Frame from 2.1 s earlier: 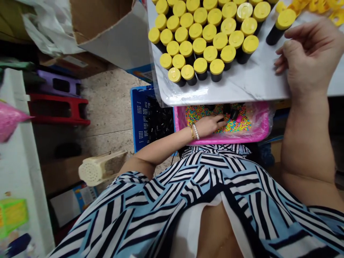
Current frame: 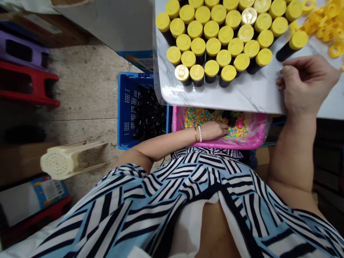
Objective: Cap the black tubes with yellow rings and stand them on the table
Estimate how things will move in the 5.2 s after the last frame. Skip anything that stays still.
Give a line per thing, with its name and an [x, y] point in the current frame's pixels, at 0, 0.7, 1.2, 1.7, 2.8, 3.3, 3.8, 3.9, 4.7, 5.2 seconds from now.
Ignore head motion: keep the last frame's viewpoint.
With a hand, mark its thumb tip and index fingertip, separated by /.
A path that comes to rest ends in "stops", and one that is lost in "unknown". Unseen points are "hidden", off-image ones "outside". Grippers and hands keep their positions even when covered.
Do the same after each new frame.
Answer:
black tube: hidden [226, 130] [255, 107] [249, 94] [246, 99] [244, 98] [249, 98] [248, 99] [271, 71] [270, 72]
yellow ring cap: hidden hidden hidden outside [251, 96] [250, 92] [250, 95] [249, 96] [276, 64] [276, 66]
left hand: [223, 133]/[226, 135] [225, 137]/[233, 130] [252, 117]/[260, 106] [252, 105]/[253, 95] [254, 105]/[250, 95] [254, 96]/[260, 97] [253, 101]/[258, 87] [253, 106]/[261, 87] [228, 107]/[222, 91] [211, 90]/[151, 35]
right hand: [287, 68]/[284, 64] [287, 68]/[284, 63] [312, 59]/[308, 58] [336, 57]/[338, 53] [254, 87]/[261, 89] [257, 86]/[264, 91] [252, 98]/[259, 90] [251, 94]/[260, 89] [277, 62]/[294, 56] [246, 91]/[278, 78]

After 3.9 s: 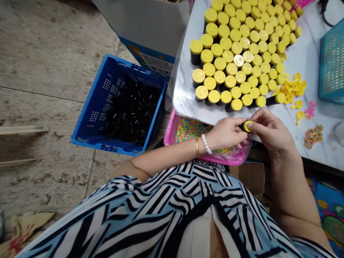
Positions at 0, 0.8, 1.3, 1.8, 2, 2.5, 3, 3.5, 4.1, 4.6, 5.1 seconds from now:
black tube: [245, 127] [261, 111] [259, 111] stops
yellow ring cap: [248, 126] [265, 109] [263, 110] [260, 112] [258, 109] [263, 109] stops
bunch of yellow-capped black tubes: [243, 52] [243, 52] [243, 52] [243, 52] [245, 57] [250, 53] [242, 57] [240, 62] [240, 61] [246, 58] [248, 47]
left hand: [247, 133]/[253, 120] [232, 131]/[231, 118] [218, 112]/[189, 58] [213, 119]/[189, 75] [221, 112]/[191, 68] [209, 85]/[185, 35] outside outside outside [209, 20]/[211, 5] [171, 37]/[183, 16]
right hand: [249, 125]/[254, 122] [267, 107]/[275, 106] [241, 119]/[263, 116] [234, 116]/[260, 110] [235, 109]/[263, 103] [225, 125]/[270, 113] [234, 35]/[252, 18] [222, 45]/[239, 29] [216, 65]/[228, 37] [197, 100]/[201, 72] [238, 104]/[276, 79]

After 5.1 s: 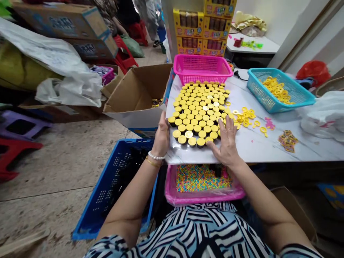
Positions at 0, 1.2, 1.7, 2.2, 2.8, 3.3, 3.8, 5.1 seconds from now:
black tube: hidden [218, 173] [214, 176] [209, 180] [226, 155] [228, 155] [228, 156] [231, 155]
yellow ring cap: hidden hidden hidden hidden [265, 130] [255, 144] [231, 154] [234, 153]
left hand: [155, 126]/[162, 112] [214, 175]/[217, 173] [207, 183]/[211, 183] [206, 181]/[212, 175] [225, 159]/[226, 152] [232, 160]/[227, 152] [232, 160]/[229, 152] [232, 150]/[234, 155]
right hand: [210, 141]/[223, 120] [275, 146]/[272, 140] [267, 147]/[265, 142] [268, 147]/[266, 142] [269, 130]/[271, 130] [258, 145]/[254, 142] [232, 152]/[234, 152] [233, 151]/[235, 150]

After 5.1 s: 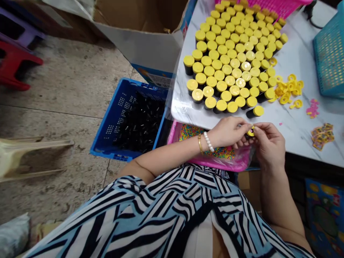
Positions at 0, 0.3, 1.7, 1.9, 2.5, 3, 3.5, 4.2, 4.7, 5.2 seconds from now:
black tube: [252, 113] [252, 113] [252, 113] [252, 113] [252, 113] [252, 113] [252, 113] [252, 113] [250, 117] [258, 107]
black tube: [248, 133] [245, 131] [241, 135] [244, 130] [246, 133] [251, 133] [244, 133] [246, 134] [243, 127] [245, 110]
yellow ring cap: [251, 132] [251, 131] [247, 135] [250, 131] [252, 134] [257, 132] [249, 134] [250, 133] [247, 128] [247, 108]
left hand: [252, 128]/[250, 134] [251, 138]/[251, 133] [251, 146]/[253, 133] [251, 139]/[254, 131] [252, 138]/[254, 133] [254, 130]/[249, 133] [255, 134]/[253, 128] [253, 140]/[253, 130] [247, 134]/[245, 119] [252, 130]/[254, 119]
right hand: [253, 130]/[253, 128] [256, 128]/[255, 127] [249, 135]/[247, 131] [254, 131]/[251, 128] [256, 130]/[256, 129] [256, 131]/[257, 132] [254, 130]/[254, 132] [249, 132]/[254, 133] [254, 113]/[260, 112] [251, 115]/[266, 104]

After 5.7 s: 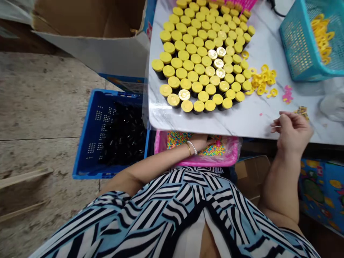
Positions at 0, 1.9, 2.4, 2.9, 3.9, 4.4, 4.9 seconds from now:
black tube: hidden [201, 145] [201, 145] [234, 139] [234, 124] stops
yellow ring cap: hidden hidden hidden [267, 98] [267, 128] [239, 124] [238, 125]
left hand: [217, 141]/[213, 137] [204, 149]/[209, 141] [202, 149]/[207, 142] [233, 142]/[237, 134] [237, 131]/[236, 119] stops
right hand: [282, 115]/[282, 114] [267, 104]/[271, 99] unknown

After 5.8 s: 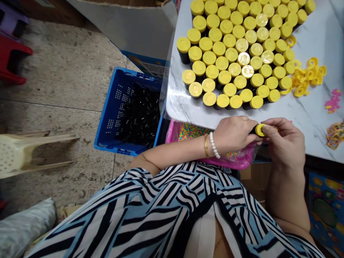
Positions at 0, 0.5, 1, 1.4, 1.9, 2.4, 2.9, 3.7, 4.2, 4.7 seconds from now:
black tube: [255, 130] [256, 130] [256, 129] [258, 134] [254, 131] [254, 132] [245, 116] stops
yellow ring cap: [261, 130] [263, 129] [263, 129] [267, 129] [261, 131] [260, 131] [251, 114] stops
pink basket of colorful beads: [211, 143] [211, 143] [211, 143] [211, 143] [211, 143] [211, 143] [210, 143] [210, 139] [204, 135] [204, 135]
handful of black tubes: hidden hidden hidden hidden hidden hidden hidden [231, 133] [216, 127] [203, 136]
left hand: [261, 137]/[254, 130] [267, 134]/[265, 132] [258, 136]/[264, 130] [268, 126]/[263, 128] [257, 136]/[262, 127] [253, 142]/[260, 126] [207, 154]/[205, 152] [209, 145]/[201, 145] [202, 138]/[201, 130] [197, 148]/[198, 138]
right hand: [262, 128]/[265, 125] [265, 128]/[266, 126] [263, 131]/[265, 126] [260, 134]/[264, 125] [281, 130]/[269, 127] [259, 135]/[260, 121] [252, 125]/[253, 125] [216, 156]/[216, 154] [218, 129]/[223, 118] [210, 136]/[212, 124]

